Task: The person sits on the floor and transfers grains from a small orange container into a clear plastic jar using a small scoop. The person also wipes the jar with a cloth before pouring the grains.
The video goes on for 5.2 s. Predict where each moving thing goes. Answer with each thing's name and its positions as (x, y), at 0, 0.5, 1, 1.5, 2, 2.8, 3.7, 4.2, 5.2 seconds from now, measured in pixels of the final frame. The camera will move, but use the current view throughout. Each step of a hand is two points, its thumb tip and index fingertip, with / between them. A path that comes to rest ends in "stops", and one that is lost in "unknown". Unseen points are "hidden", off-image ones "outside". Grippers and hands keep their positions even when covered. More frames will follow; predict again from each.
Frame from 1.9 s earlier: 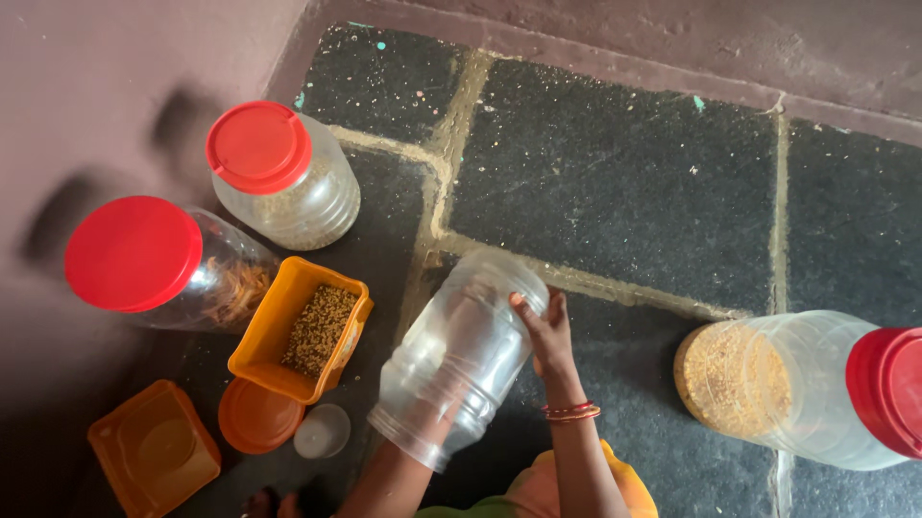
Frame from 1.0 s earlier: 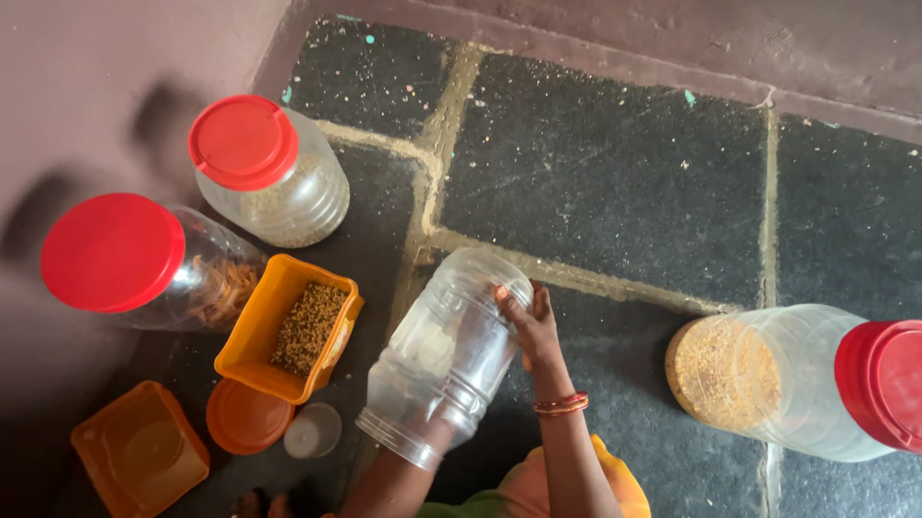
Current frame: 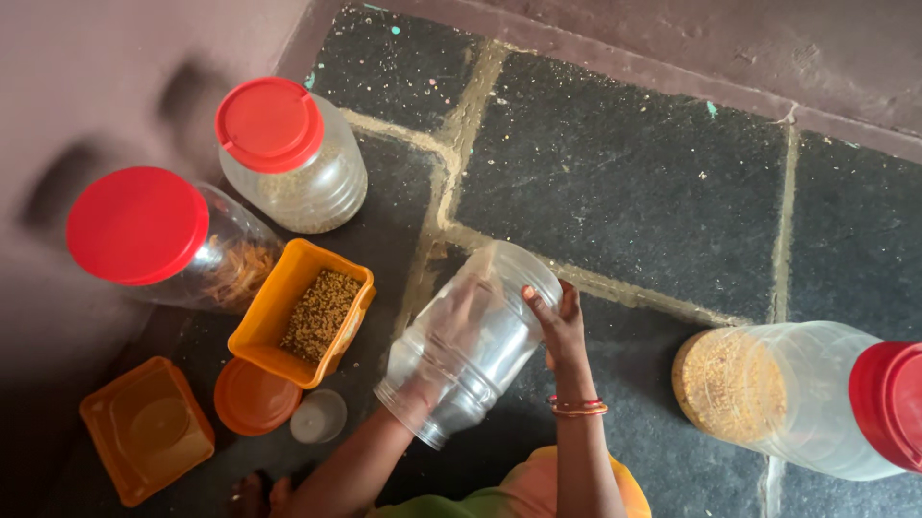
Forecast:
clear lidless plastic jar: (471, 342) (478, 331) (481, 319) (472, 306) (484, 297) (472, 285) (473, 270) (492, 255) (538, 303)
off-white cloth: (474, 281) (491, 306) (485, 289) (481, 280) (473, 271) (485, 276) (488, 265) (490, 284) (472, 370)
left hand: (473, 306)/(477, 286) (485, 337)/(488, 322) (503, 307)/(509, 290) (503, 307)/(507, 290) (509, 304)/(503, 286) (504, 290)/(503, 267) (500, 285)/(503, 278) (510, 341)/(516, 324) (528, 387)/(536, 371)
right hand: (526, 291)/(544, 272) (544, 283)/(556, 269) (560, 288)/(565, 283) (543, 290)/(517, 279) (525, 287)/(537, 271) (525, 282)/(514, 272) (505, 287)/(509, 276) (556, 276)/(511, 260) (552, 345)/(562, 311)

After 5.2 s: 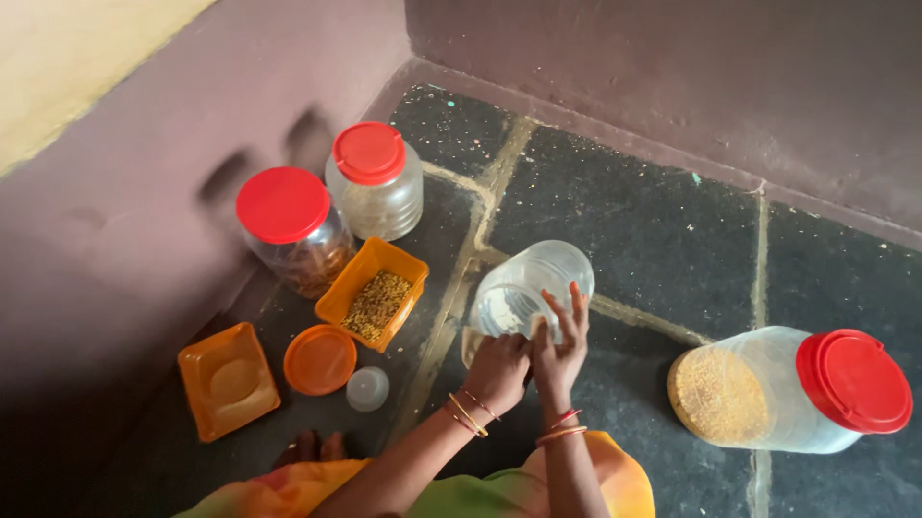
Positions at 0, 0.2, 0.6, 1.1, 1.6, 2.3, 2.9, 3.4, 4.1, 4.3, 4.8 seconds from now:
clear lidless plastic jar: (530, 295) (537, 307) (538, 314) (537, 312) (533, 299) stops
off-white cloth: (483, 341) (517, 366) (452, 397) (439, 423) (439, 423) (456, 417) (495, 439) (538, 420) stops
small translucent scoop cup: (367, 388) (367, 388) (367, 388) (367, 388) (367, 400) (375, 397) (357, 330) (397, 311) (410, 361) (407, 364) (411, 356)
deep orange rectangular container: (373, 294) (373, 294) (373, 294) (373, 294) (373, 294) (373, 294) (373, 294) (382, 310) (415, 355) (411, 357) (399, 343)
left hand: (525, 364)/(531, 350) (510, 381)/(517, 377) (444, 382)/(444, 366) (393, 344)/(390, 342) (376, 385)/(375, 363) (372, 390)/(370, 381) (366, 339)/(361, 302) (408, 327)/(378, 286) (439, 370)/(422, 327) (427, 373)/(410, 325) (401, 370)/(402, 333)
right hand: (543, 324)/(548, 296) (571, 325)/(566, 296) (580, 321)/(588, 289) (589, 304)/(604, 285) (510, 334)/(548, 305) (454, 433)/(463, 410) (465, 394)/(475, 368) (444, 410)/(446, 393) (452, 368)/(463, 360) (453, 367)/(458, 362) (450, 363)/(456, 327)

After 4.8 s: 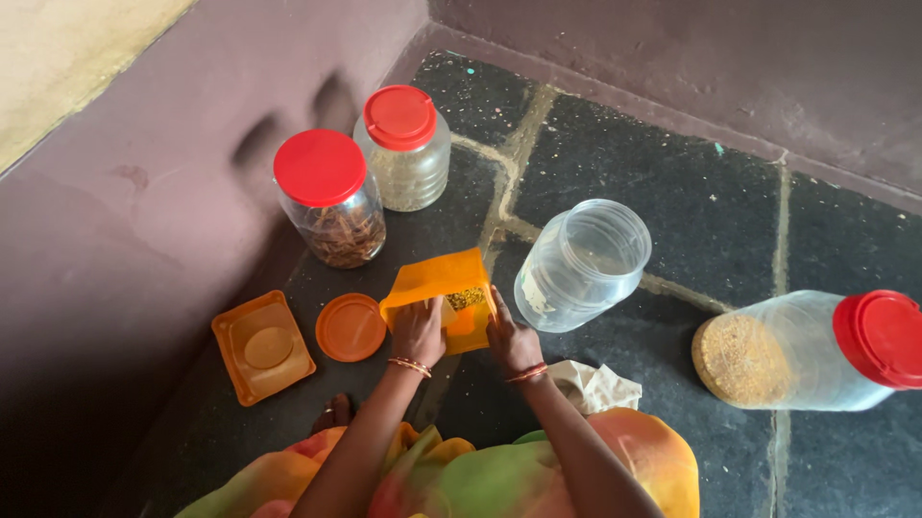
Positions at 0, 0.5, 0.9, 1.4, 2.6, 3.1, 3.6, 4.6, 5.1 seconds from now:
clear lidless plastic jar: (582, 265) (582, 265) (582, 265) (582, 265) (582, 265) (582, 265) (578, 264) (554, 270) (554, 269)
small translucent scoop cup: (448, 316) (452, 309) (455, 303) (460, 285) (445, 264) (439, 261) (442, 259) (444, 260) (479, 249)
deep orange rectangular container: (439, 301) (441, 295) (446, 300) (457, 286) (456, 279) stops
left hand: (437, 329)/(440, 293) (435, 310)/(449, 279) (450, 307)/(467, 277) (452, 298)/(465, 257) (434, 289)/(443, 242) (430, 285)/(434, 239) (433, 285)/(436, 238) (436, 285)/(433, 236) (471, 275)/(474, 223)
right hand: (487, 324)/(495, 289) (492, 315)/(498, 282) (492, 312)/(496, 283) (500, 305)/(499, 297) (626, 291)/(664, 275) (586, 296)/(656, 267) (555, 299)/(631, 259) (527, 304)/(570, 272) (519, 306)/(565, 259)

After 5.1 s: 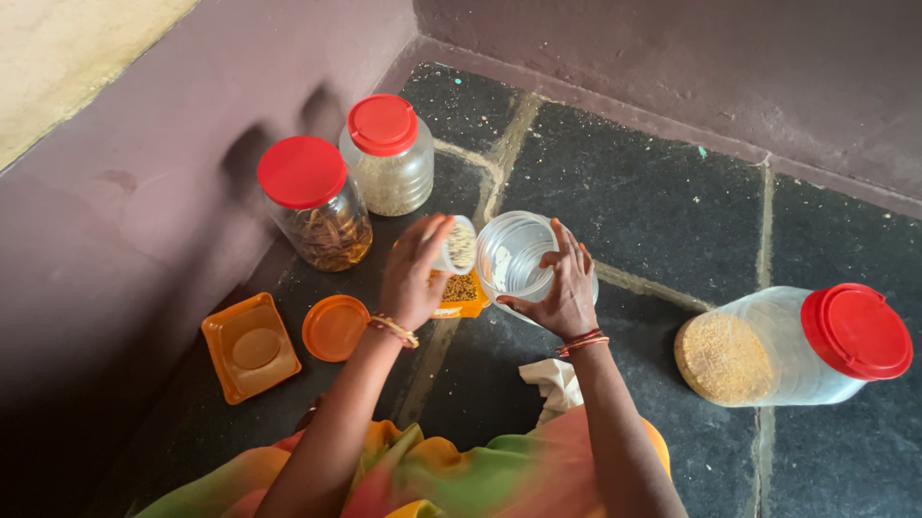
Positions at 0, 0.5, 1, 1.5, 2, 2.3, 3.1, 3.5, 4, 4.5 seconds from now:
small translucent scoop cup: (452, 245) (498, 243) (497, 242) (496, 224) (434, 285) (446, 293) (440, 249) (483, 223) (502, 230) (457, 210)
left hand: (449, 272)/(448, 220) (491, 259)/(527, 227) (489, 257)/(524, 227) (478, 239)/(527, 221) (433, 286)/(434, 271) (440, 289)/(445, 275) (445, 275)/(427, 224) (479, 249)/(488, 190) (500, 254)/(523, 213) (446, 237)/(474, 189)
right hand: (498, 303)/(542, 256) (495, 299)/(550, 217) (494, 299)/(548, 221) (497, 289)/(554, 215) (512, 277)/(573, 207) (510, 275)/(572, 206) (502, 278)/(560, 206) (499, 282)/(555, 209) (498, 282)/(553, 209) (501, 277)/(557, 202)

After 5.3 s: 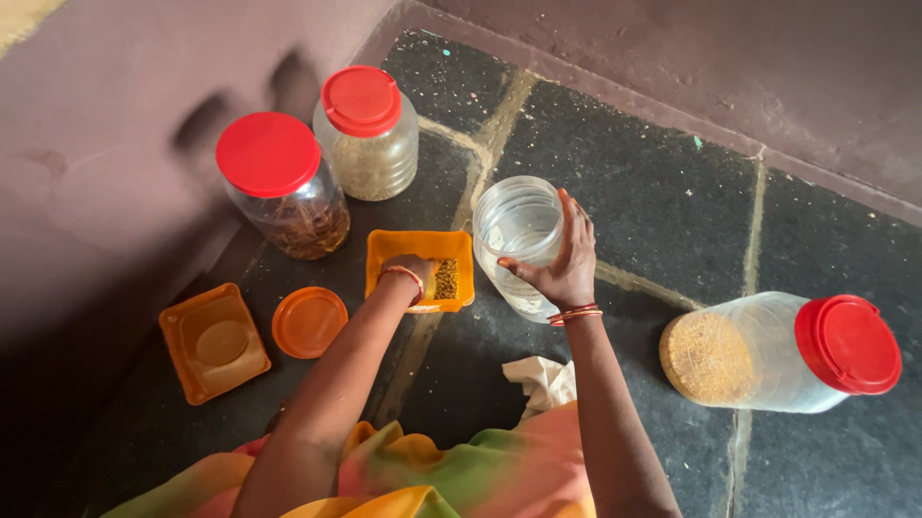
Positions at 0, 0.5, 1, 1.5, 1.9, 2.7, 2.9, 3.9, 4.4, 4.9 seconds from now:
small translucent scoop cup: (428, 278) (443, 269) (419, 233) (489, 215) (454, 194) (445, 282) (442, 276) (476, 214) (476, 202) (433, 271)
left hand: (426, 276)/(428, 269) (439, 286)/(444, 252) (423, 258)/(415, 200) (472, 224)/(501, 192) (445, 223)/(467, 176) (436, 284)/(449, 258) (439, 289)/(450, 255) (462, 233)/(488, 184) (472, 216)/(498, 182) (423, 267)/(426, 250)
right hand: (498, 265)/(563, 192) (499, 267)/(566, 195) (496, 270)/(562, 196) (490, 278)/(550, 202) (488, 277)/(548, 199) (484, 273)/(539, 194) (484, 273)/(540, 192) (485, 272)/(545, 196) (485, 271)/(545, 196) (486, 263)/(543, 186)

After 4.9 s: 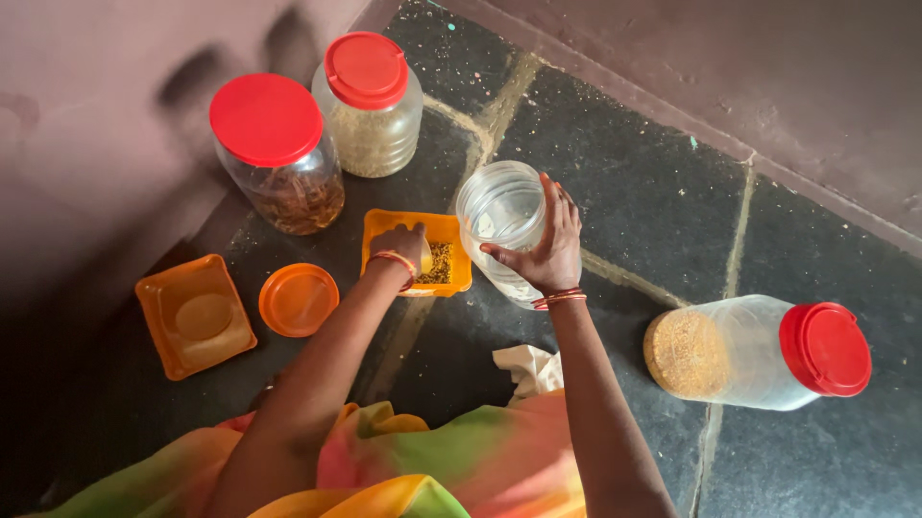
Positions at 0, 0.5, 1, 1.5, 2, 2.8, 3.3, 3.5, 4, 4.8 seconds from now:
small translucent scoop cup: (422, 258) (439, 257) (416, 237) (487, 197) (436, 185) (410, 257) (380, 260) (388, 260) (427, 263) (422, 248)
left hand: (413, 254)/(415, 236) (434, 257)/(433, 250) (416, 262)/(409, 241) (480, 202)/(503, 166) (418, 209)/(441, 159) (412, 252)/(413, 243) (398, 265)/(401, 259) (406, 254)/(407, 250) (427, 256)/(431, 241) (419, 273)/(419, 222)
right hand: (482, 253)/(545, 177) (482, 249)/(544, 175) (481, 253)/(544, 179) (482, 261)/(547, 189) (480, 261)/(544, 190) (479, 257)/(543, 183) (464, 258)/(522, 180) (464, 256)/(522, 180) (466, 255)/(523, 179) (491, 261)/(555, 191)

